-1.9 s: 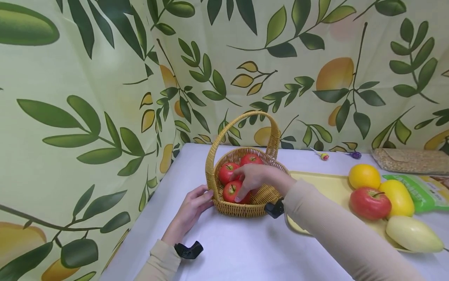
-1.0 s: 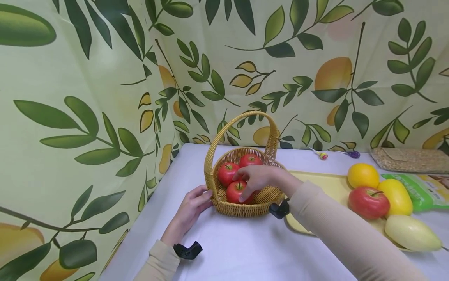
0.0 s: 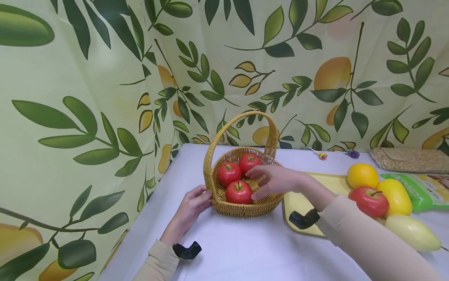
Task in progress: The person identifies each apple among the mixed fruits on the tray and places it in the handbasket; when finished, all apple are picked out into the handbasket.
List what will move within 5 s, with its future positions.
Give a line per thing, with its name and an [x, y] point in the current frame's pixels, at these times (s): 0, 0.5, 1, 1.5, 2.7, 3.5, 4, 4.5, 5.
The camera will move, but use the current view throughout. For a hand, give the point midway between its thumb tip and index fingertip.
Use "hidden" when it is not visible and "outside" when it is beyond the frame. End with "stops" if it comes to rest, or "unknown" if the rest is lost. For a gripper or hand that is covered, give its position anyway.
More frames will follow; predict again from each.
red apple: [368, 202] [368, 202] [368, 202] [368, 202] [368, 202] [366, 201] [350, 198] [338, 195] [334, 196]
right hand: [252, 187] [264, 192] [285, 198] [311, 196] [373, 178] [371, 193] [358, 192] [343, 191] [336, 192]

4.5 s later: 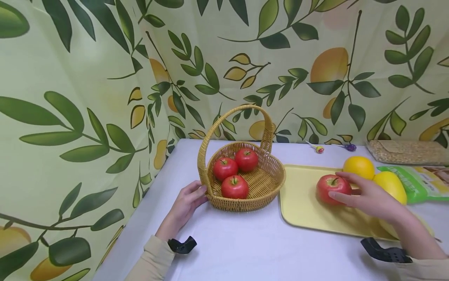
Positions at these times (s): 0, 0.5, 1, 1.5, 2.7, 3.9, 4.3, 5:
red apple: [333, 190] [329, 191] [323, 190] [320, 189] [311, 178] [293, 163] [285, 164] [271, 170]
right hand: [339, 185] [332, 186] [328, 188] [325, 188] [316, 174] [297, 158] [289, 158] [275, 164]

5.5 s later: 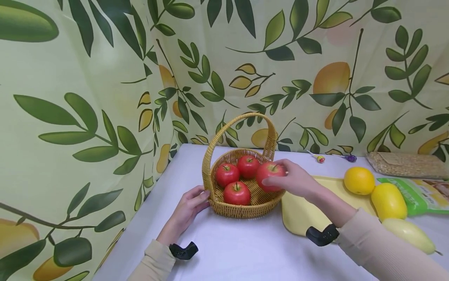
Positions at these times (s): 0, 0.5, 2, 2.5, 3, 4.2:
red apple: [271, 176] [270, 179] [263, 188] stops
right hand: [272, 173] [270, 176] [262, 188] [263, 188] [261, 189] [268, 182]

